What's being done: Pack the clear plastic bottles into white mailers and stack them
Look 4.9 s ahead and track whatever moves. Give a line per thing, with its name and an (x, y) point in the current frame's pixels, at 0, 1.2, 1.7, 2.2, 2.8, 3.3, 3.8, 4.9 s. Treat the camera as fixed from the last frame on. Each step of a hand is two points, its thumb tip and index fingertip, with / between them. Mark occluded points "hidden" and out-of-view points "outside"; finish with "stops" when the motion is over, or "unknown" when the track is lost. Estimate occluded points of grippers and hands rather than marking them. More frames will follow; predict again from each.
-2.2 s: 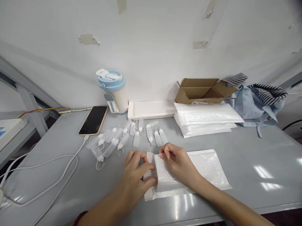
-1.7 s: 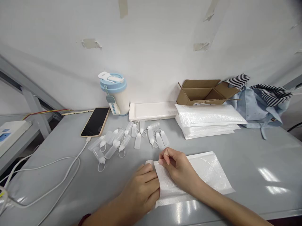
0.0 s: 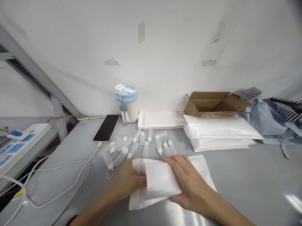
white bubble mailer: (174, 181) (179, 184) (180, 185) (178, 176) (189, 175) (197, 177) (253, 189) (237, 167)
right hand: (170, 187)/(161, 163) (171, 185)/(158, 166) (165, 190)/(154, 168) (165, 184)/(154, 169) (169, 180)/(159, 171) (187, 178)/(173, 170) (203, 221)/(179, 201) (188, 193)/(173, 189)

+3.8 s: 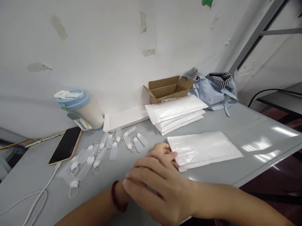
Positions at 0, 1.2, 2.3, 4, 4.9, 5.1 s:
white bubble mailer: (204, 149) (192, 136) stops
white bubble mailer: (127, 117) (127, 117) (131, 116) (128, 166) (135, 187) (143, 184)
left hand: (176, 150)/(172, 150) (167, 144)/(169, 147) (130, 122)/(129, 119) (95, 162)/(105, 151) (126, 183)/(118, 189) (130, 175)/(123, 183)
right hand: (138, 195)/(124, 187) (138, 176)/(127, 178) (132, 176)/(123, 172) (145, 169)/(140, 163) (131, 203)/(126, 166) (132, 212)/(126, 167)

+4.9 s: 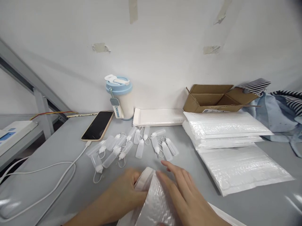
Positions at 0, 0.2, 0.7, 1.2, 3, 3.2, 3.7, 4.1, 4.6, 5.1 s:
white bubble mailer: (172, 210) (180, 213) (196, 210) (187, 202) outside outside outside outside outside outside
small clear plastic bottle: (140, 149) (140, 149) (140, 145) (133, 149) hidden hidden hidden hidden hidden hidden
small clear plastic bottle: (167, 151) (167, 151) (167, 151) (167, 151) (172, 153) (171, 136) (153, 158) hidden hidden hidden
left hand: (157, 196)/(147, 200) (161, 188)/(151, 193) (139, 157)/(143, 152) (126, 149)/(131, 147) (170, 152)/(176, 157) (172, 142)/(178, 135) (146, 152)/(147, 148) (148, 158)/(151, 155) (153, 170)/(166, 177) (159, 164)/(151, 184)
right hand: (157, 223)/(156, 174) outside/(155, 174) (173, 185)/(164, 161) (165, 209)/(164, 160) (170, 205)/(162, 167) (172, 204)/(163, 167) (172, 196)/(167, 165) stops

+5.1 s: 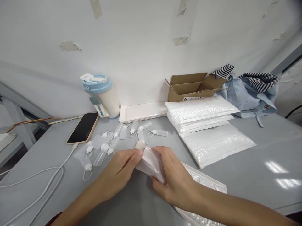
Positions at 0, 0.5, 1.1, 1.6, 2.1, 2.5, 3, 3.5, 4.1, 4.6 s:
white bubble mailer: (182, 185) (183, 190) (179, 188) (179, 186) (182, 181) (180, 183) (174, 179) (171, 176) (170, 171) (167, 171)
small clear plastic bottle: (160, 132) (160, 132) (160, 133) (155, 126) (139, 148) hidden hidden hidden hidden hidden
left hand: (141, 151)/(136, 169) (150, 161)/(134, 176) (155, 134)/(158, 131) (161, 125)/(157, 117) (139, 142)/(138, 141) (139, 147)/(140, 143) (139, 147)/(142, 156) (145, 154)/(138, 160) (145, 151)/(145, 148) (142, 154)/(145, 146)
right hand: (158, 177)/(150, 153) (152, 188)/(147, 158) (153, 190)/(147, 160) (152, 188)/(149, 158) (152, 172)/(152, 143) (163, 148)/(162, 154) (162, 146)/(163, 155) (164, 144)/(163, 152) (166, 139)/(165, 148) (163, 141)/(163, 149)

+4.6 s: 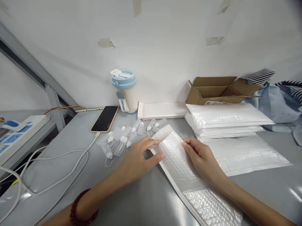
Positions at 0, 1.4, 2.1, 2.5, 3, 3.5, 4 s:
white bubble mailer: (188, 174) (180, 181) (182, 183) (180, 187) (179, 179) (178, 178) (181, 168)
left hand: (163, 153)/(164, 144) (166, 153)/(168, 159) (171, 159)/(169, 163) (171, 165)/(171, 164) (173, 165)/(172, 160) (171, 161)/(170, 165) (166, 147)/(167, 152)
right hand: (183, 143)/(182, 151) (176, 150)/(173, 143) (175, 151)/(174, 154) (172, 155)/(173, 159) (177, 150)/(173, 150) (173, 158)/(171, 154) (178, 145)/(172, 141)

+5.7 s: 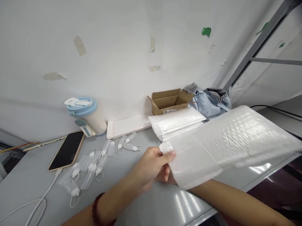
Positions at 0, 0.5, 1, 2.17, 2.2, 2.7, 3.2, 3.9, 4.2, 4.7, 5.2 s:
white bubble mailer: (226, 146) (193, 145) stops
white bubble mailer: (129, 126) (129, 126) (129, 126) (130, 124) (130, 124) (129, 118) (158, 174) (149, 184) (148, 188) (153, 182) (161, 182)
left hand: (176, 150)/(170, 163) (174, 143)/(174, 147) (168, 148)/(170, 155) (124, 134)/(124, 129) (124, 134)/(124, 129) (111, 121)/(112, 124) (100, 171)/(112, 173) (114, 163)/(121, 171) (121, 172)/(124, 173) (124, 185)/(130, 181) (130, 147)/(135, 146)

